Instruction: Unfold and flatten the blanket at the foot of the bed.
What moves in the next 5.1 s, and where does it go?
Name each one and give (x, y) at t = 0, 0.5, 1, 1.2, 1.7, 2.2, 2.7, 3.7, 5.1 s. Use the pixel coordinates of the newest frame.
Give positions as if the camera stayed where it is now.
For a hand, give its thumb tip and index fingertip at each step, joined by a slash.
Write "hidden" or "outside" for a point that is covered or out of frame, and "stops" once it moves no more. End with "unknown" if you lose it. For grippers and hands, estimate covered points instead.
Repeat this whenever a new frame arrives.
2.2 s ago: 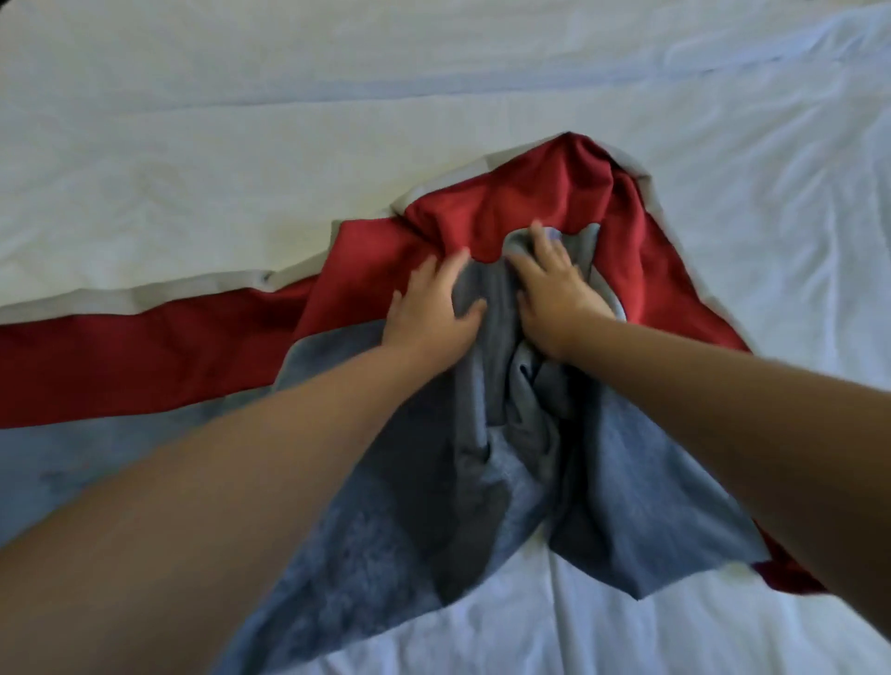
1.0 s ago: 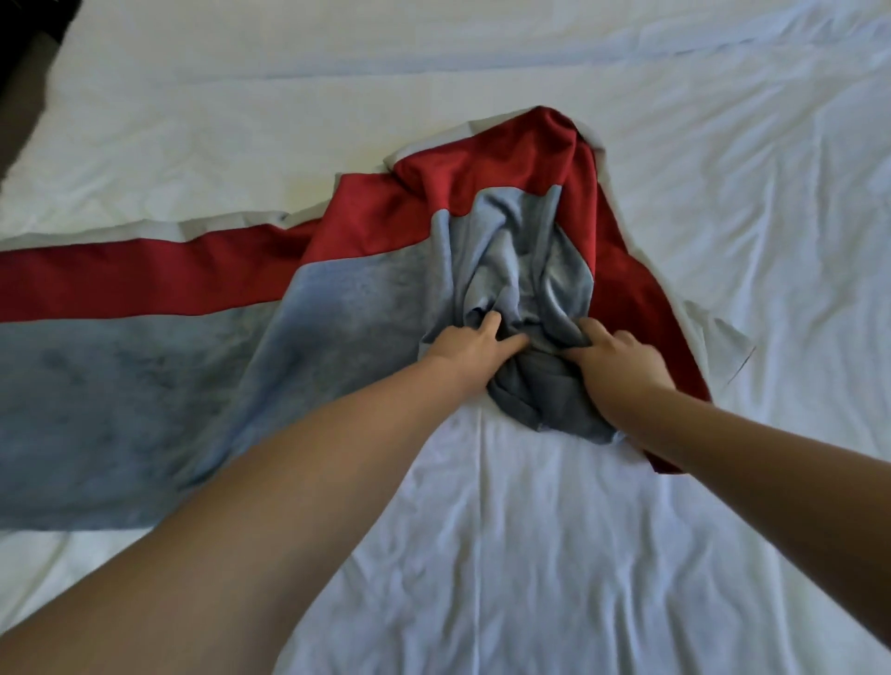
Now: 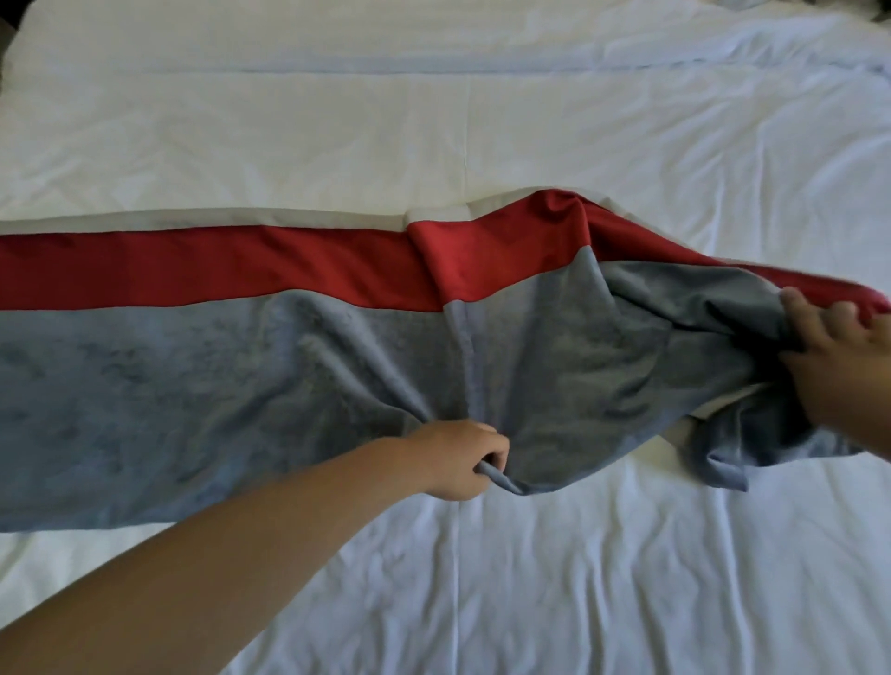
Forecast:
gray blanket with red stripe: (418, 348) (441, 349) (539, 326) (616, 309) (612, 332) (649, 333) (644, 341) (621, 309) outside
left hand: (473, 471)/(491, 475) (654, 487)/(643, 403) (706, 378)/(744, 343) (735, 364)/(749, 347) (739, 461)/(750, 446) (807, 464)/(806, 471) (833, 517)/(793, 501) (888, 270)/(867, 269) outside
right hand: (767, 375)/(775, 355) (691, 442)/(749, 393) outside outside outside outside outside outside/(877, 284) outside

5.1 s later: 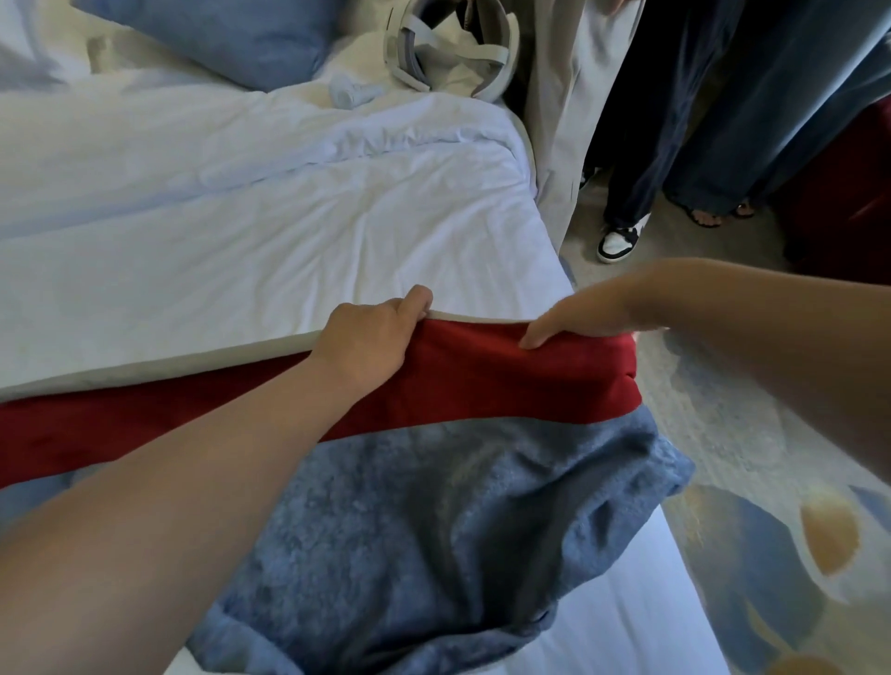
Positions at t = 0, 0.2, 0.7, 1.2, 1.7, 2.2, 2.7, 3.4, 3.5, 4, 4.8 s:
gray blanket with red stripe: (334, 501) (343, 497) (383, 488) (365, 500) (390, 496) (389, 473) (440, 448) (189, 511) (151, 537) (31, 582) (74, 570)
left hand: (398, 317)/(413, 303) (375, 320)/(394, 308) (459, 330)/(429, 316) (419, 327)/(402, 333) (434, 327)/(415, 343) (414, 304)/(408, 316) (441, 306)/(445, 299) (361, 526)/(358, 475) (341, 565)/(339, 507) outside/(190, 647) outside/(141, 622)
right hand: (519, 355)/(551, 365) (567, 401)/(619, 403) (658, 369)/(670, 368) (570, 492)/(627, 454) (665, 423)/(676, 405) (603, 322)/(593, 311) (590, 303)/(581, 286) (490, 498)/(493, 448) (475, 558)/(481, 496) (483, 653)/(455, 629) (607, 646)/(566, 601)

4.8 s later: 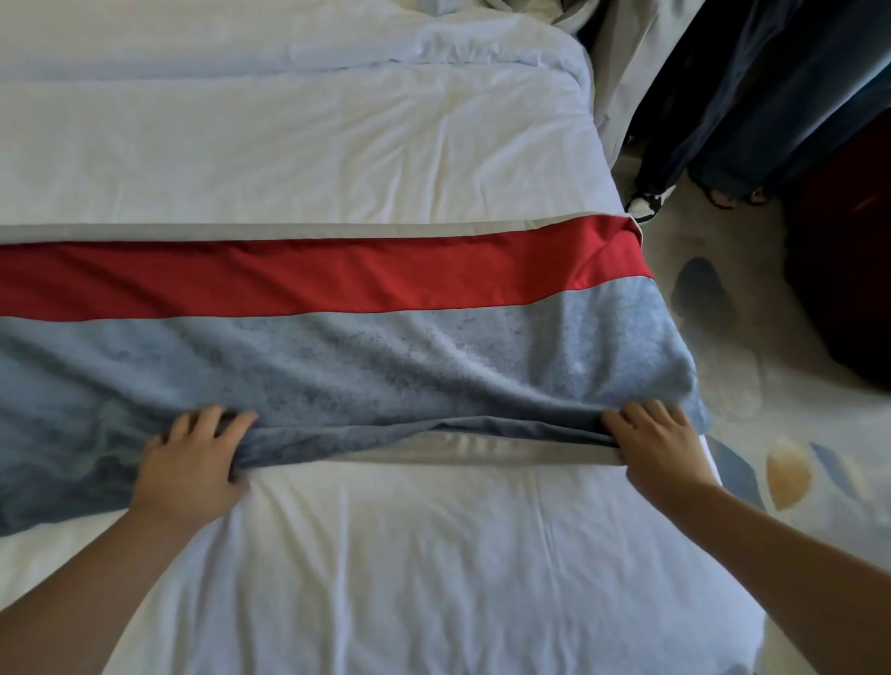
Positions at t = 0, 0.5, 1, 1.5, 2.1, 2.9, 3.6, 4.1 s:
gray blanket with red stripe: (209, 355) (129, 370) (97, 396) (131, 394) (87, 433) (166, 449) outside outside
left hand: (228, 499)/(240, 428) (140, 509)/(160, 426) (103, 563)/(120, 506) (220, 552)/(240, 503) (147, 606)/(213, 537) (75, 631)/(81, 544) outside outside
right hand: (652, 472)/(621, 439) (680, 459)/(675, 437) (623, 490)/(616, 462) (468, 523)/(456, 497) (495, 590)/(476, 541) (358, 582)/(347, 555) (66, 571)/(50, 527) outside

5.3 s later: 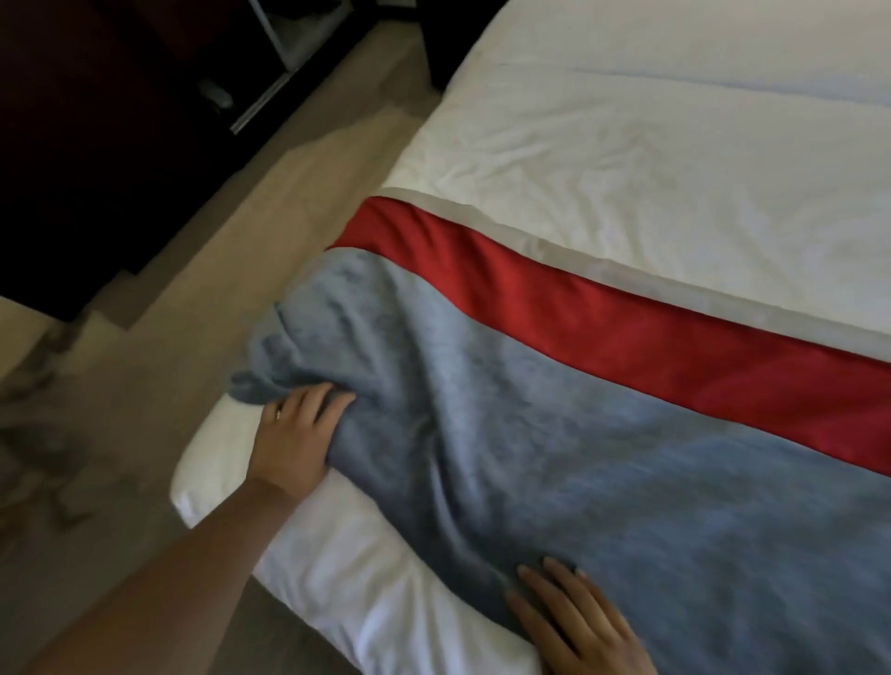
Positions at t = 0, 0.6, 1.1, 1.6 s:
gray blanket with red stripe: (626, 466) (540, 430) (516, 431) (580, 452)
left hand: (327, 443)/(341, 402) (260, 394)/(279, 374) (219, 442)/(246, 397) (337, 478)/(360, 413)
right hand: (545, 635)/(514, 598) (409, 510)/(386, 462) (366, 521)/(329, 476) (406, 514)/(403, 468)

